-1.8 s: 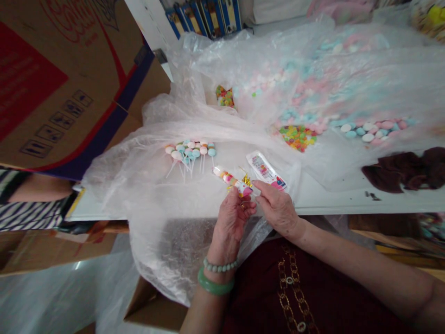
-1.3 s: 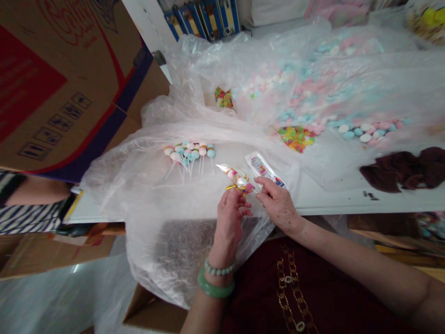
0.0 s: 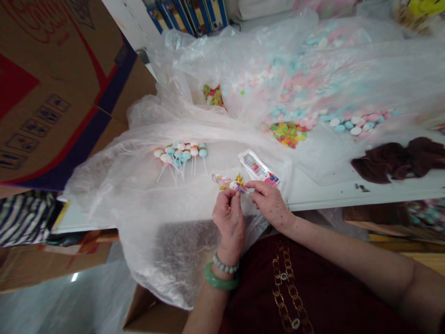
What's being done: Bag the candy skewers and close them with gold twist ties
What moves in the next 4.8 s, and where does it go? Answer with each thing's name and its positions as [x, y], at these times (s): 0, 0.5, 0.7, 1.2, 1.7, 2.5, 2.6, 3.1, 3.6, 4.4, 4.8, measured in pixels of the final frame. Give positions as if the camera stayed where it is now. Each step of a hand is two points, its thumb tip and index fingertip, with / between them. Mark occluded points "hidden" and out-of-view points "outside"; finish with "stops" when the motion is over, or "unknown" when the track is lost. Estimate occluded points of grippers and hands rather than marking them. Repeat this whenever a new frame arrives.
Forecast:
marshmallow skewer in printed bag: [228, 183] [230, 178] [229, 182] [231, 181] [242, 166] [217, 190] [217, 188] [221, 188] [219, 185] [213, 181] [216, 171]
right hand: [253, 194]/[243, 187] [252, 194]/[242, 186] [253, 195]/[242, 187] [250, 200]/[236, 192] [259, 185]/[249, 177] [246, 197]/[247, 202] [247, 197]/[247, 201] [249, 195]/[241, 188] [244, 206]/[238, 203] [239, 192]/[242, 194] [223, 171]/[223, 171]

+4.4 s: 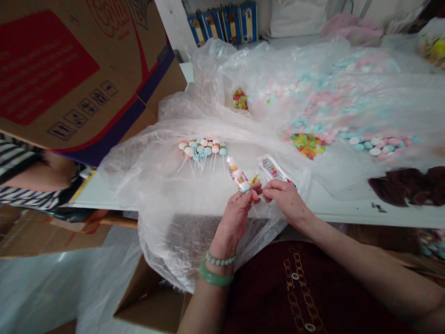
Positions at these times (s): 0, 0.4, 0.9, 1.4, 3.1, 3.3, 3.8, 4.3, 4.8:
marshmallow skewer in printed bag: [238, 176] [240, 168] [228, 175] [242, 174] [260, 154] [247, 201] [235, 217] hidden hidden
clear printed candy bag: [274, 171] [274, 171] [274, 171] [274, 171] [274, 171] [274, 171] [274, 171] [276, 177] [251, 183]
gold twist tie: hidden hidden [258, 175] [248, 189] hidden hidden hidden hidden hidden
left hand: [255, 192]/[255, 198] [239, 189]/[240, 192] [233, 190]/[234, 194] [247, 189]/[244, 197] [252, 171]/[250, 170] [236, 180]/[265, 191] [220, 220]/[232, 204] unknown
right hand: [261, 190]/[263, 193] [247, 170]/[246, 169] [263, 174]/[262, 177] [253, 192]/[253, 198] [256, 173]/[252, 180] [253, 190]/[255, 191] [241, 210]/[244, 212] [284, 172]/[283, 173] [253, 175]/[257, 181]

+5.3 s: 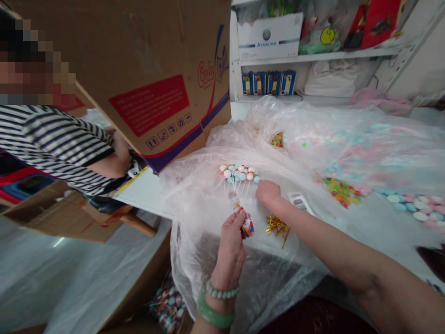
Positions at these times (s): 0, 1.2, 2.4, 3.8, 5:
pastel marshmallow skewer: [257, 178] [292, 216] [283, 220] stops
clear printed candy bag: [241, 215] [262, 200] [269, 207] [269, 208] [274, 204]
left hand: [248, 210]/[248, 215] [256, 199]/[260, 199] [270, 205]/[271, 208] [266, 203]/[274, 204] [273, 203]/[278, 205]

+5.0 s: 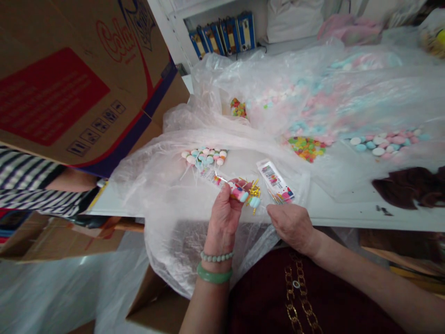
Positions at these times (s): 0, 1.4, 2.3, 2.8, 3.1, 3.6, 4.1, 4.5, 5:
right hand: [273, 213]/[272, 220] [268, 214]/[267, 220] [264, 220]/[267, 219] [264, 216]/[267, 219] [267, 212]/[267, 215] [260, 216]/[267, 216] [257, 212]/[257, 213] stops

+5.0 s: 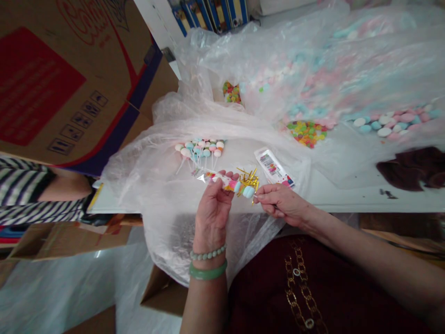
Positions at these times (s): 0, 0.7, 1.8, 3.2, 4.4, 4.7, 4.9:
clear printed candy bag: [216, 178] [215, 181] [219, 186] [220, 182] [228, 181] [226, 180] [222, 185]
left hand: [222, 177]/[225, 174] [226, 177]/[227, 174] [222, 179]/[221, 179] [221, 180]/[222, 177] [230, 176]/[235, 177] [227, 175]/[236, 178] [222, 177]/[226, 179]

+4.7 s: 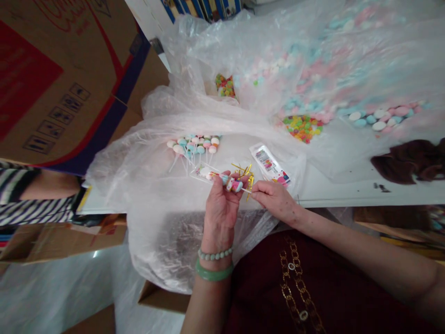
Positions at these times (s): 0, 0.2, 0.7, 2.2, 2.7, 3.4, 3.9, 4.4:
pastel marshmallow skewer: [226, 181] [223, 185] [222, 182] [223, 181] [220, 177] [221, 180] [237, 167] [212, 168]
clear printed candy bag: [219, 177] [215, 182] [217, 180] [223, 181] [220, 177] [220, 179] [238, 165] [213, 166]
left hand: [220, 172]/[229, 174] [215, 174]/[219, 175] [220, 174]/[223, 171] [252, 187]/[250, 197] [240, 178]/[244, 182] [243, 187]/[248, 180] [240, 185]/[242, 195] [214, 183]/[217, 189]
right hand: [252, 194]/[255, 201] [252, 197]/[255, 203] [249, 201]/[251, 203] [254, 189]/[243, 183] [255, 192]/[243, 191] [241, 186]/[245, 194] [231, 174]/[233, 171] [251, 166]/[250, 169]

